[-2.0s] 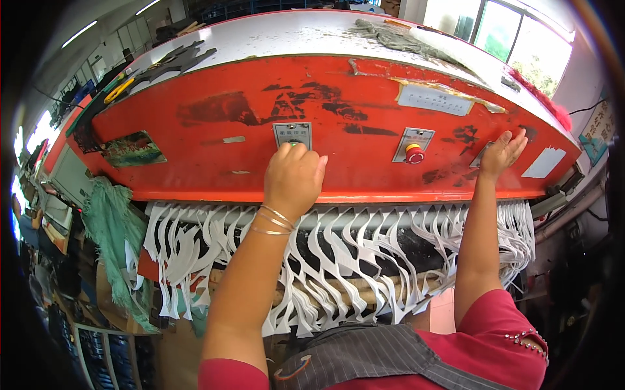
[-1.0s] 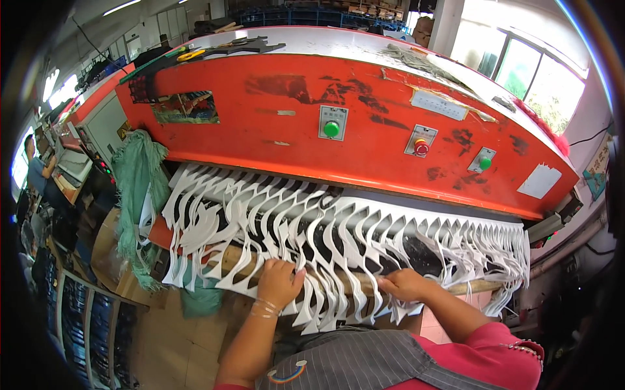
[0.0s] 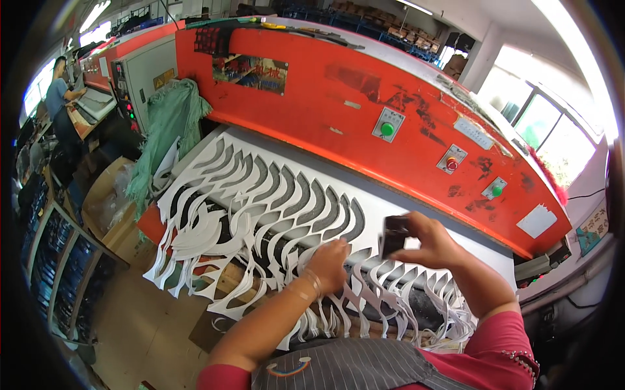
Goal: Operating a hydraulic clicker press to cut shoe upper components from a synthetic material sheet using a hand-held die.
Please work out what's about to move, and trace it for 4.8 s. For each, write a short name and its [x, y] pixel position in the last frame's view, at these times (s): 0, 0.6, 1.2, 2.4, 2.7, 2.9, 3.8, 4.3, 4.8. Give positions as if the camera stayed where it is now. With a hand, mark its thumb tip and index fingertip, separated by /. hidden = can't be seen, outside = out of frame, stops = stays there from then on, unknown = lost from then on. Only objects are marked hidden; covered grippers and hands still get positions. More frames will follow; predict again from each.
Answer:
curved metal cutting die: [394, 237] [333, 348] [315, 358] [420, 238] [393, 229] [383, 219] [372, 211] [371, 212] hidden
white synthetic sheet with cutouts: [337, 229] [337, 229] [337, 229] [337, 229] [337, 229] [337, 229] [337, 229] [359, 243] [380, 240]
sliding cutting table with wooden bar: [317, 273] [317, 273] [317, 273] [317, 273] [317, 273] [317, 273] [317, 273] [359, 261] [387, 249]
stack of white crescent pieces: hidden hidden [294, 358] [232, 320] [199, 221] hidden hidden hidden hidden
left hand: [346, 276]/[347, 245] [338, 381]/[339, 350] [334, 388]/[321, 366] [221, 335]/[214, 322] [203, 239]/[195, 216] [232, 218]/[220, 188] [359, 236]/[356, 220] [356, 234]/[352, 216] [401, 145]/[393, 148]
right hand: [392, 258]/[391, 228] [344, 367]/[316, 341] [317, 375]/[304, 358] [425, 255]/[413, 257] [402, 243]/[402, 226] [390, 235]/[382, 221] [369, 234]/[381, 194] [378, 234]/[385, 194] [520, 182]/[530, 184]

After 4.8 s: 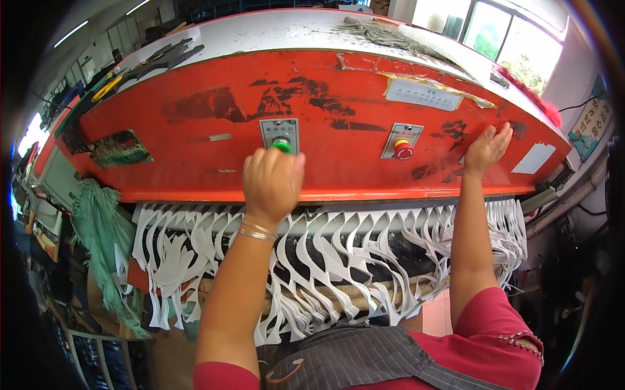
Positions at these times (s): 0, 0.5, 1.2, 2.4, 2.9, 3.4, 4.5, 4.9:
curved metal cutting die: hidden hidden [316, 210] [329, 328] [317, 360] [300, 347] [384, 275] [356, 223]
sliding cutting table with wooden bar: [332, 268] [332, 268] [331, 273] [335, 282] stops
stack of white crescent pieces: hidden hidden hidden hidden hidden [282, 347] [188, 297] hidden
left hand: [300, 159]/[291, 166] [289, 283]/[281, 287] [301, 310]/[290, 310] [340, 348]/[333, 317] [334, 380]/[324, 358] [322, 371]/[311, 351] [196, 307]/[182, 298] [259, 260]/[241, 238]
right hand: [493, 128]/[509, 123] [385, 268]/[386, 258] [367, 306]/[376, 301] [346, 342]/[328, 311] [328, 366]/[328, 351] [316, 359]/[303, 348] [401, 268]/[390, 258] [374, 228]/[356, 224]

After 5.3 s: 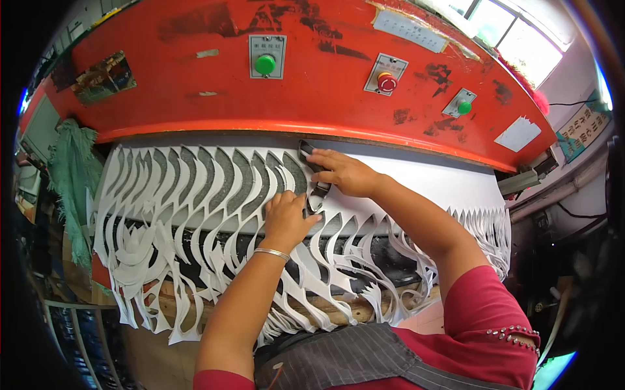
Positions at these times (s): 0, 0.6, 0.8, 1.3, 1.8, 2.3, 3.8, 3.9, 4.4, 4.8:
curved metal cutting die: [315, 177] [316, 174] [317, 174] [319, 183] [323, 173] hidden [319, 200] [349, 255] [406, 363] [392, 375]
sliding cutting table with wooden bar: [312, 268] [312, 268] [312, 268] [313, 266] [317, 253] stops
left hand: [319, 222]/[304, 197] [317, 216]/[306, 195] [317, 214]/[305, 194] [317, 215]/[306, 194] [279, 109]/[275, 121] [270, 280]/[259, 277] [308, 243]/[300, 220] [309, 251]/[304, 220] [360, 361]/[369, 325] [364, 375]/[360, 347]
right hand: [333, 184]/[315, 175] [324, 211]/[322, 165] [323, 211]/[321, 164] [327, 211]/[323, 164] [507, 108]/[522, 103] [383, 271]/[384, 250] [336, 211]/[328, 196] [357, 250]/[353, 215] [365, 351]/[364, 320] [357, 365]/[358, 348]

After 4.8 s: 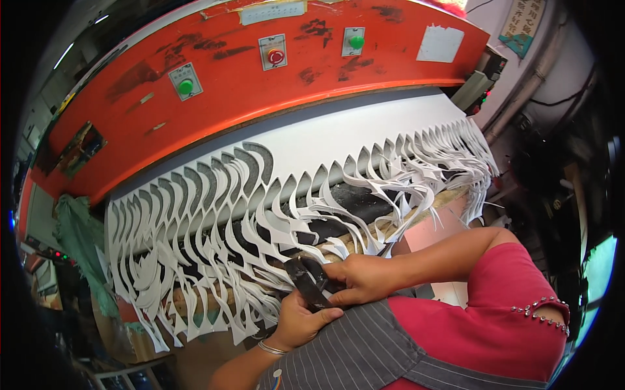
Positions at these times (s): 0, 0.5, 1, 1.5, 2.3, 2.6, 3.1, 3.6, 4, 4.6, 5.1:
curved metal cutting die: [311, 283] [391, 226] [451, 233] [462, 231] [482, 212] [450, 233] [459, 262] [442, 132] [337, 151] [277, 152] [275, 151]
stack of white crescent pieces: hidden [352, 254] [435, 259] [450, 254] [469, 234] [415, 259] [416, 285] [322, 341] [178, 254] stops
left hand: [341, 311]/[333, 286] [404, 266]/[384, 252] [429, 281]/[391, 256] [445, 279]/[406, 255] [465, 256]/[423, 229] [440, 250]/[427, 247] [433, 273]/[435, 265] [331, 314]/[322, 313] [223, 244]/[185, 230] [293, 185]/[275, 175] [294, 184]/[277, 174]
right hand: [332, 303]/[330, 286] [387, 263]/[366, 242] [408, 226]/[373, 221] [427, 233]/[399, 231] [458, 211]/[430, 207] [448, 255]/[419, 230] [455, 256]/[437, 251] [451, 121]/[433, 140] [353, 163]/[337, 151] [301, 173]/[279, 136] [298, 175]/[283, 133]

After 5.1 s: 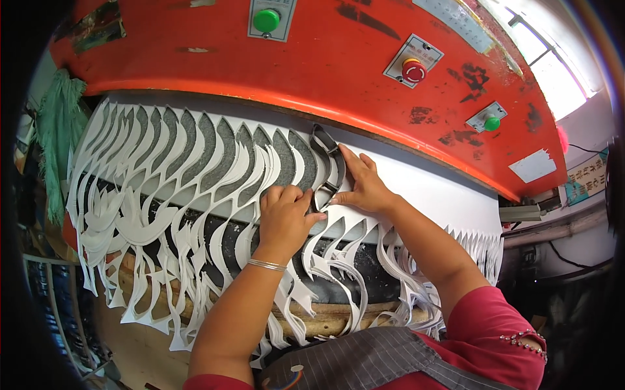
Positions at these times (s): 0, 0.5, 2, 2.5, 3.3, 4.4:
curved metal cutting die: [327, 168] [332, 186] [337, 161] [327, 166] [405, 351] [386, 355]
white synthetic sheet with cutouts: [308, 210] [310, 214] [339, 203] [320, 222] stops
sliding cutting table with wooden bar: [308, 271] [312, 276] [332, 249] [325, 292] stops
left hand: [322, 218]/[310, 193] [322, 213]/[307, 177] [360, 307]/[339, 297] [320, 250]/[304, 215] [397, 376]/[407, 343] [380, 377]/[358, 340]
right hand: [331, 206]/[343, 145] [363, 208]/[367, 159] [396, 326]/[382, 301] [326, 199]/[323, 191] [404, 367]/[388, 346] [390, 376]/[361, 329]

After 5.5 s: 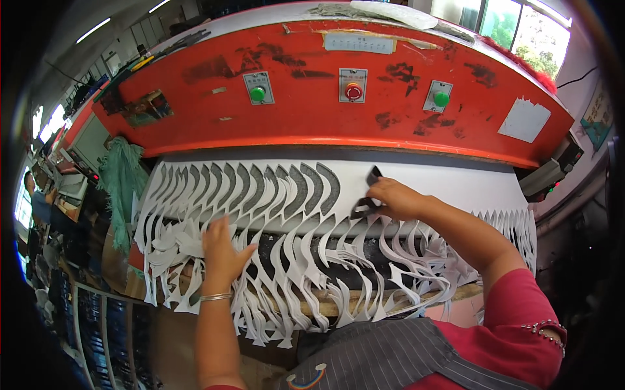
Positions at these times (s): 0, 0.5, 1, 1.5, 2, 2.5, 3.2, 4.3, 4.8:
curved metal cutting die: [369, 193] [341, 185] [342, 183] [342, 182] [332, 170] [332, 170] [332, 170] [364, 295] [355, 356]
white synthetic sheet with cutouts: [332, 222] [332, 222] [332, 222] [331, 219] [328, 208] [328, 208] [328, 207] [300, 237] [300, 237]
sliding cutting table with wooden bar: [332, 268] [332, 268] [332, 268] [331, 253] [327, 219] [327, 219] [332, 241] [292, 276] [292, 276]
left hand: [251, 248]/[227, 219] [344, 222]/[332, 203] [343, 220]/[334, 202] [343, 219]/[334, 202] [300, 167]/[292, 161] [338, 198]/[330, 205] [365, 274]/[363, 265] [393, 312]/[392, 276] [386, 350]/[379, 309]
right hand: [378, 214]/[370, 199] [359, 206]/[344, 184] [352, 215]/[352, 181] [353, 215]/[353, 180] [428, 133]/[433, 110] [425, 145]/[427, 130] [391, 290]/[384, 270] [399, 297]/[386, 259] [371, 339]/[362, 315]

